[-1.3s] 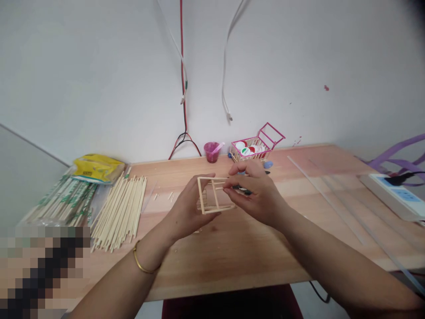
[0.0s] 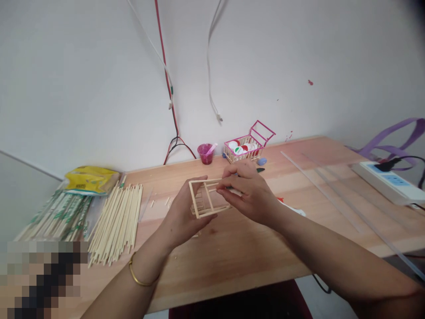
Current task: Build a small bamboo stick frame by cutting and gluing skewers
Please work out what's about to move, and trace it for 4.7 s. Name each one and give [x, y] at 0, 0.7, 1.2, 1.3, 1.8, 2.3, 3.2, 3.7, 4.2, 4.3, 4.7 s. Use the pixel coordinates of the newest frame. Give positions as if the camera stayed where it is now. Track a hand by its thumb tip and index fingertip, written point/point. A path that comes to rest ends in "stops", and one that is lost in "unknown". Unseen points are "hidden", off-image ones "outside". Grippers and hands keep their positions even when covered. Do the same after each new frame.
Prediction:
right hand: [222, 188]/[219, 190] [221, 189]/[218, 191] [225, 186]/[224, 186] [233, 178]/[231, 180] [220, 193]/[222, 192] [222, 191]/[225, 193] [217, 194]/[222, 190] [216, 193]/[217, 181] stops

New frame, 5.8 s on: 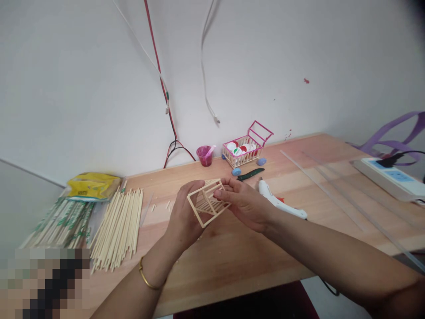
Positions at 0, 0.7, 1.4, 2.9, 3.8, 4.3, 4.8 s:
bamboo stick frame: [209, 202] [209, 202] [205, 199] [204, 189] [202, 199] [202, 200] [200, 194]
left hand: [214, 209]/[205, 184] [214, 208]/[204, 184] [214, 209]/[201, 181] [209, 225]/[194, 174] [203, 201]/[202, 200] [202, 200]/[203, 200] [172, 188]/[171, 188]
right hand: [214, 193]/[216, 185] [214, 193]/[217, 185] [214, 195]/[214, 186] [215, 188]/[222, 198] [208, 206]/[215, 213] [208, 207]/[214, 214] [213, 194]/[219, 203]

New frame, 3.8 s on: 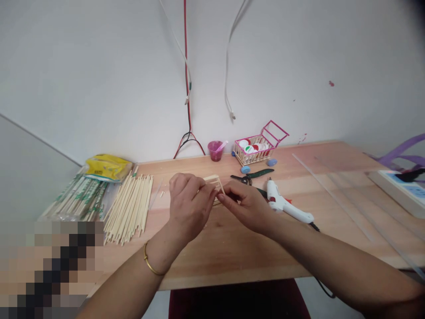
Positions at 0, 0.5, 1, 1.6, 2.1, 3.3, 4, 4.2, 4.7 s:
left hand: [215, 190]/[214, 189] [214, 189]/[214, 189] [187, 174]/[186, 174] [209, 184]/[208, 187] [209, 184]/[207, 191] [211, 185]/[208, 191] [204, 178]/[208, 187] [204, 177]/[210, 189] [212, 185]/[211, 191]
right hand: [219, 195]/[224, 203] [219, 196]/[223, 204] [225, 185]/[229, 195] [224, 187]/[229, 195] [222, 190]/[226, 196] [226, 184]/[229, 191] [226, 181]/[229, 192] [227, 179]/[229, 191] [225, 182]/[230, 192]

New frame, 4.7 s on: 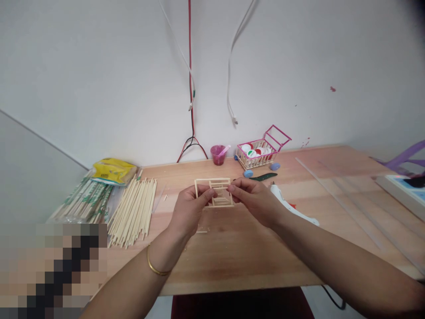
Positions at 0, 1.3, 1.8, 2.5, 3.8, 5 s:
left hand: [215, 189]/[214, 195] [211, 184]/[216, 182] [210, 201]/[208, 181] [181, 197]/[180, 202] [184, 205]/[186, 208] [160, 187]/[160, 189]
right hand: [228, 187]/[233, 196] [234, 178]/[230, 186] [275, 146]/[271, 170] [266, 153]/[265, 174] [249, 172]/[252, 186] [247, 173]/[253, 187]

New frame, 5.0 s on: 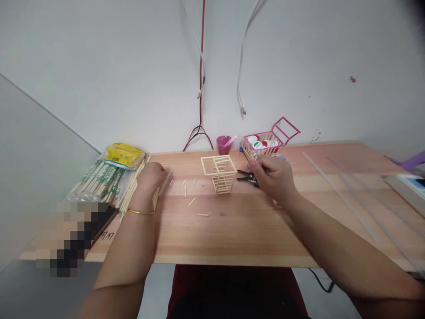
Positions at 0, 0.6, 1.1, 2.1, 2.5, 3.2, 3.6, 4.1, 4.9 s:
long bamboo skewer: [153, 191] [152, 190] [152, 190] [228, 209] [253, 168] [250, 152] [245, 152] [245, 156] [245, 156]
left hand: [166, 172]/[166, 174] [164, 170]/[159, 173] [166, 170]/[160, 173] [202, 171]/[199, 172] [199, 168]/[198, 166] [215, 159]/[216, 160] [212, 160]/[215, 162] [213, 163]/[216, 165] [214, 163]/[219, 167]
right hand: [251, 161]/[255, 175] [260, 152]/[261, 169] [253, 157]/[254, 170] [249, 170]/[249, 180] [267, 148]/[262, 159] [239, 157]/[235, 158] [241, 156]/[233, 156] [239, 159]/[234, 160] [237, 161]/[235, 162]

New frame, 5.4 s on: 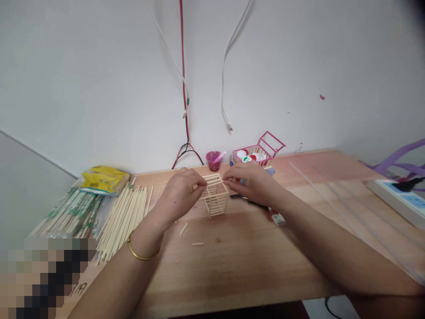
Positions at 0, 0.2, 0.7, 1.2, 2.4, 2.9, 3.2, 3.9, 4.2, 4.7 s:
long bamboo skewer: [236, 176] [236, 177] [236, 176] [236, 176] [252, 176] [256, 199] [261, 202] [274, 215] [266, 205] [260, 208]
white hot glue gun: [277, 217] [277, 217] [277, 217] [277, 217] [277, 217] [283, 210] [292, 208] [318, 205] stops
dark-handled cutting pliers: [244, 198] [244, 198] [244, 198] [244, 198] [244, 198] [244, 198] [244, 198] [251, 197] [283, 206] [306, 269]
left hand: [204, 185]/[208, 189] [204, 185]/[208, 189] [203, 186]/[208, 188] [204, 185]/[207, 189] [207, 208]/[210, 210] [218, 221]/[221, 223] [221, 223]/[224, 226] [231, 232]/[233, 235] [229, 228]/[230, 231] [239, 246]/[239, 247]
right hand: [227, 180]/[225, 182] [227, 181]/[225, 182] [227, 180]/[225, 182] [227, 180]/[225, 183] [270, 186]/[268, 189] [295, 219]/[288, 214] unknown

